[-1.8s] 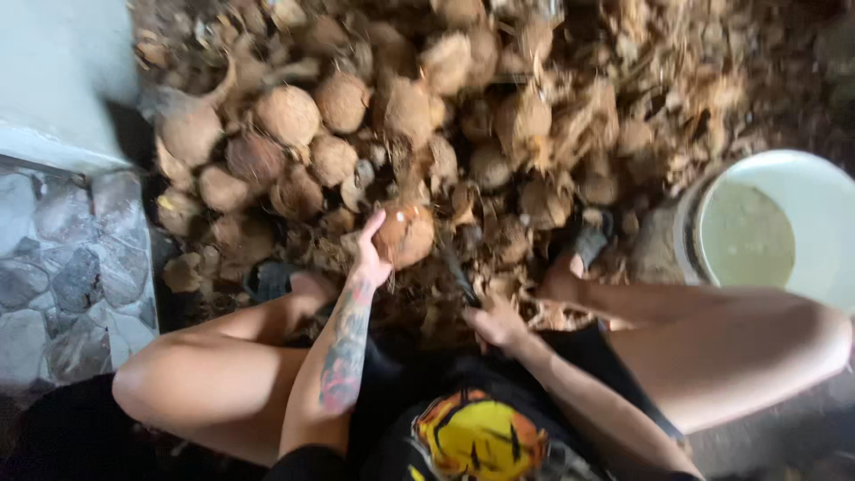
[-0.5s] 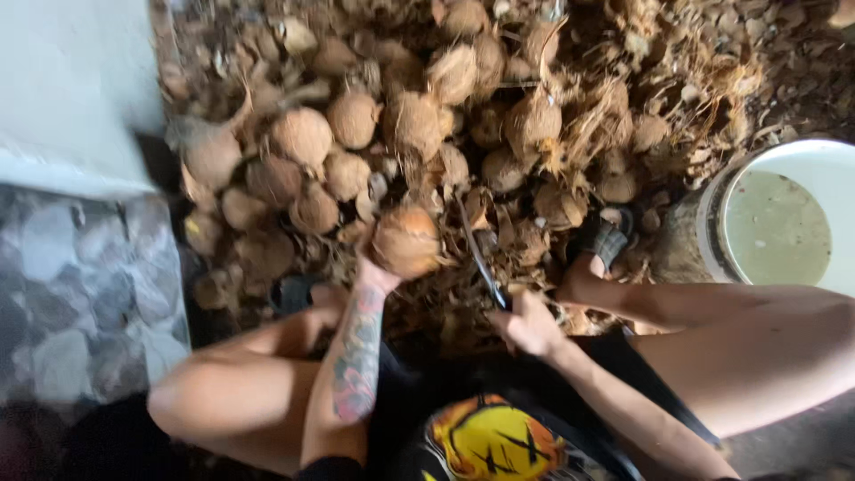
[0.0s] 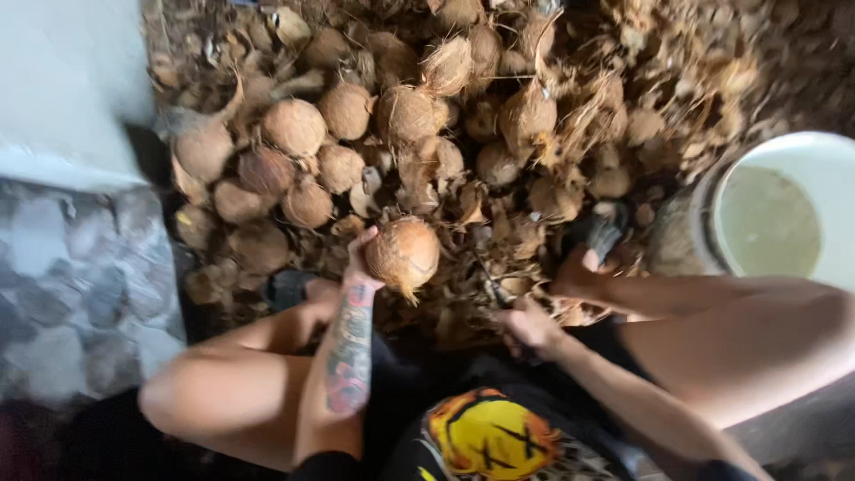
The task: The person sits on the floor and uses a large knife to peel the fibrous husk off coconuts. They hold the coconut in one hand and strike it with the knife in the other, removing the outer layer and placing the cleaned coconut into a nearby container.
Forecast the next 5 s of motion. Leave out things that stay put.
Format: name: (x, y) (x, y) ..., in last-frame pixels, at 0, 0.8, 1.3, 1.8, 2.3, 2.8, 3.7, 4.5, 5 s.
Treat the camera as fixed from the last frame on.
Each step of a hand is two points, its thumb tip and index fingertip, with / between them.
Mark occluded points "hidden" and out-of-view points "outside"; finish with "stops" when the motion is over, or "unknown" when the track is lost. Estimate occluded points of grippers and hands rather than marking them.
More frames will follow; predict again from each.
large curved knife: (494, 291) (553, 247) (487, 247) (477, 255) (482, 273) (463, 291) (648, 286) (461, 274) (463, 286)
smooth brown coconut with white nicks: (403, 253) (399, 235) (397, 234) (403, 237) (400, 248) (409, 258) (409, 248) (410, 244) (406, 241)
left hand: (374, 227)/(399, 222) (376, 218)/(391, 218) (362, 217)/(384, 214) (376, 224)/(394, 222) (374, 227)/(386, 226) (389, 225)/(405, 236) (388, 228)/(406, 232) (391, 220)/(406, 227) (388, 221)/(407, 229)
right hand: (487, 325)/(501, 344) (490, 325)/(499, 332) (492, 310)/(495, 321) (496, 318)/(506, 331) (483, 321)/(492, 347) (477, 342)/(491, 359) (512, 323)/(513, 325) (479, 325)/(488, 331) (479, 329)/(483, 325)

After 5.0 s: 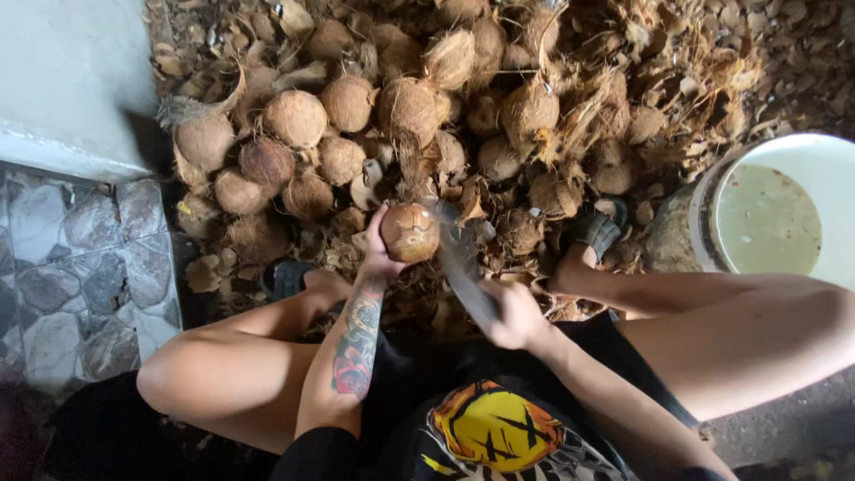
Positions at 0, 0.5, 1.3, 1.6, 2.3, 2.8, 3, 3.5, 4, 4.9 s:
large curved knife: (464, 278) (615, 384) (482, 279) (574, 240) (603, 387) (584, 265) (459, 265) (463, 268) (564, 348) (464, 267)
left hand: (391, 212)/(410, 220) (390, 223)/(406, 226) (375, 210)/(394, 214) (381, 209)/(410, 212) (395, 212)/(403, 219) (387, 211)/(409, 218) (394, 213)/(402, 217) (384, 215)/(398, 214) (385, 211)/(400, 214) (365, 211)/(393, 205)
right hand: (478, 321)/(482, 317) (492, 325)/(494, 323) (479, 317)/(488, 335) (495, 309)/(501, 309) (482, 327)/(481, 314) (489, 317)/(492, 316) (481, 319)/(495, 326) (470, 321)/(479, 323) (476, 314)/(479, 322) (474, 330)/(488, 346)

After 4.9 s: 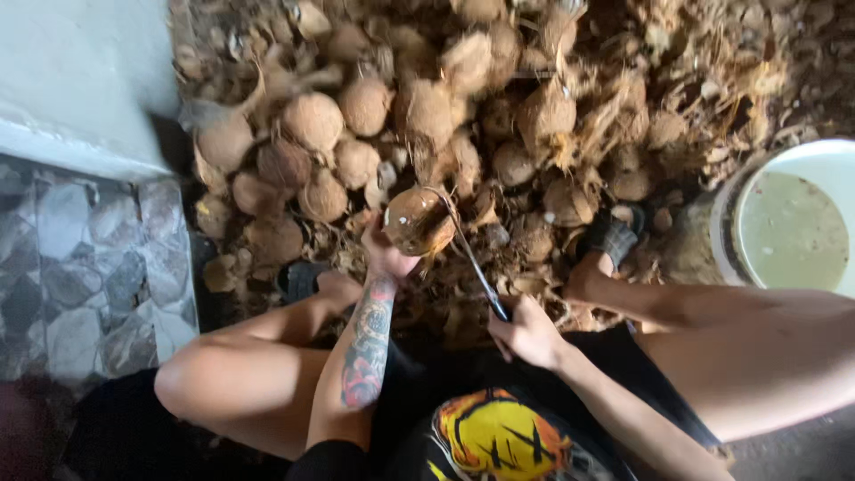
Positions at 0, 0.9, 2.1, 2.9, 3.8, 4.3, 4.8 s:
large curved knife: (476, 265) (496, 256) (502, 264) (473, 268) (523, 256) (483, 238) (475, 270)
smooth brown coconut with white nicks: (418, 222) (419, 225) (422, 231) (417, 226) (415, 231) (399, 216) (426, 237)
left hand: (377, 207)/(405, 201) (392, 204)/(413, 201) (401, 213)/(416, 213) (401, 211)/(415, 212) (389, 217)/(408, 221) (362, 190)/(388, 190) (414, 212)/(418, 209)
right hand: (485, 329)/(499, 345) (494, 309)/(500, 336) (493, 306)/(502, 321) (475, 324)/(491, 315) (501, 306)/(503, 314) (490, 306)/(507, 328) (485, 323)/(499, 346)

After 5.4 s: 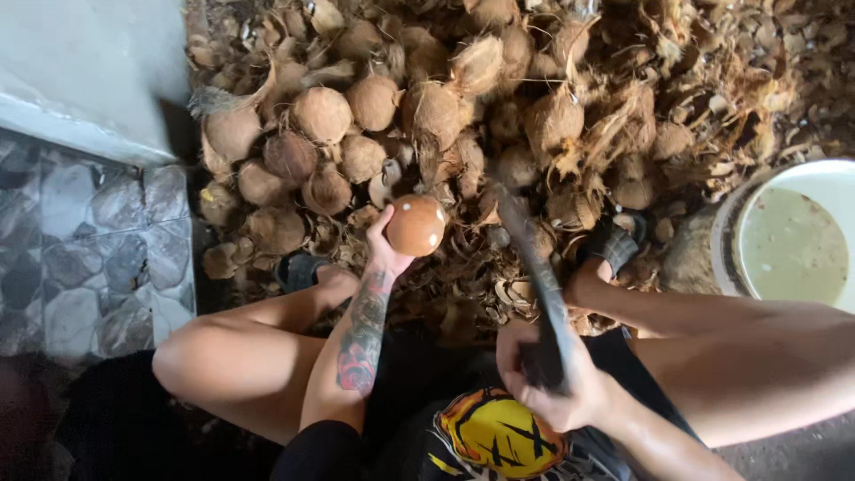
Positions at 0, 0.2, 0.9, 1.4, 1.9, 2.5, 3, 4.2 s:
large curved knife: (545, 294) (471, 279) (577, 370) (524, 264) (499, 233) (469, 253) (478, 235) (418, 295)
smooth brown coconut with white nicks: (414, 224) (420, 237) (414, 229) (422, 228) (418, 225) (421, 221) (416, 243) (58, 237)
left hand: (390, 211)/(414, 204) (412, 222)/(419, 222) (394, 215)/(406, 215) (401, 211)/(412, 213) (390, 207)/(412, 209) (399, 205)/(409, 208) (405, 215)/(413, 226) (36, 257)/(48, 231)
right hand: (500, 382)/(512, 382) (491, 337)/(505, 343) (495, 344)/(493, 332) (496, 342)/(500, 339) (500, 304)/(512, 312) (485, 313)/(487, 300) (489, 283)/(504, 266) (111, 252)/(77, 235)

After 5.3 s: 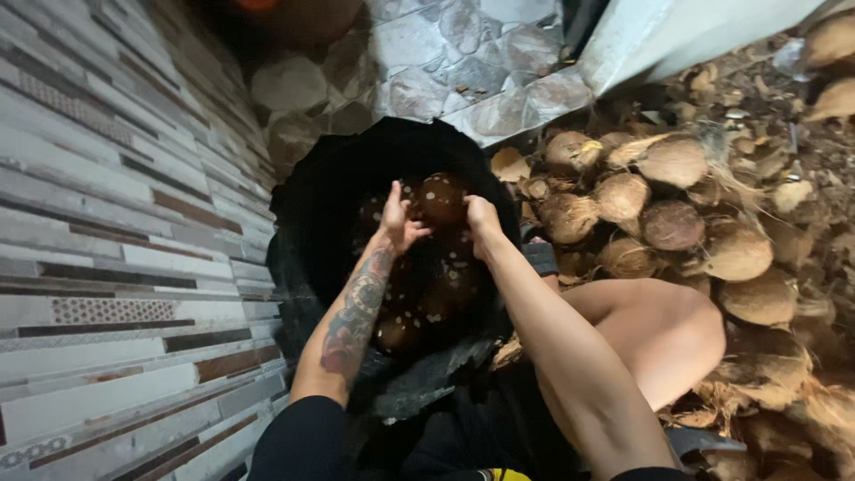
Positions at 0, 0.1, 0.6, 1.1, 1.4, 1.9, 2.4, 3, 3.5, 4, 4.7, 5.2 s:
large curved knife: (695, 440) (695, 440) (695, 440) (657, 429) (659, 431) outside outside outside outside outside outside outside
hairy brown coconut: hidden hidden hidden hidden hidden outside outside outside outside (742, 472) outside outside
left hand: (396, 172)/(423, 193) (398, 157)/(418, 179) (767, 51)/(790, 79) (713, 372)/(677, 383) (662, 358)/(638, 360) outside outside (762, 422)/(755, 417) (703, 394)/(692, 394) (683, 371)/(678, 385) (709, 473)/outside outside
right hand: (458, 195)/(465, 202) (462, 184)/(469, 187) outside (610, 459)/(637, 474) (622, 465)/(647, 473) outside outside outside outside outside outside outside

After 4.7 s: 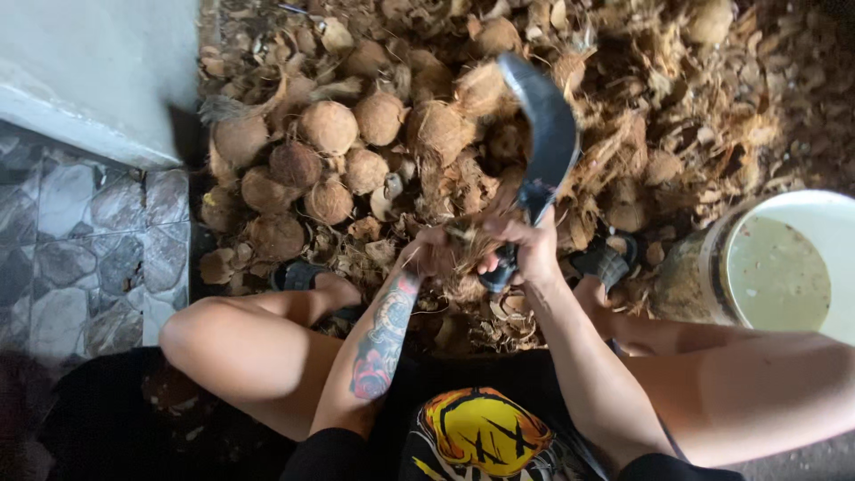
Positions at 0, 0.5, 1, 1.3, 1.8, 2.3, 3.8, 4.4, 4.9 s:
large curved knife: (550, 147) (567, 88) (712, 70) (734, 80) (577, 191) (468, 271) (474, 242) (527, 239) (460, 278)
hairy brown coconut: (448, 257) (463, 250) (457, 242) (436, 241) (424, 211) (421, 236) (419, 227) (427, 249) (418, 249)
tuft of husk fibres: (492, 230) (507, 213) (601, 133) (629, 102) hidden hidden hidden hidden hidden
left hand: (449, 249)/(495, 229) (475, 252)/(495, 235) (411, 280)/(433, 249) (408, 231)/(423, 223) (388, 194)/(414, 184) (388, 222)/(403, 223) (395, 219)/(411, 217) (397, 220)/(423, 224) (382, 225)/(411, 219)
right hand: (488, 223)/(493, 213) (528, 198)/(532, 199) (681, 75)/(662, 87) (677, 84)/(678, 88) (532, 230)/(534, 245) (482, 313)/(488, 333) (452, 323)/(453, 334) (505, 309)/(506, 324) (476, 339)/(488, 354)

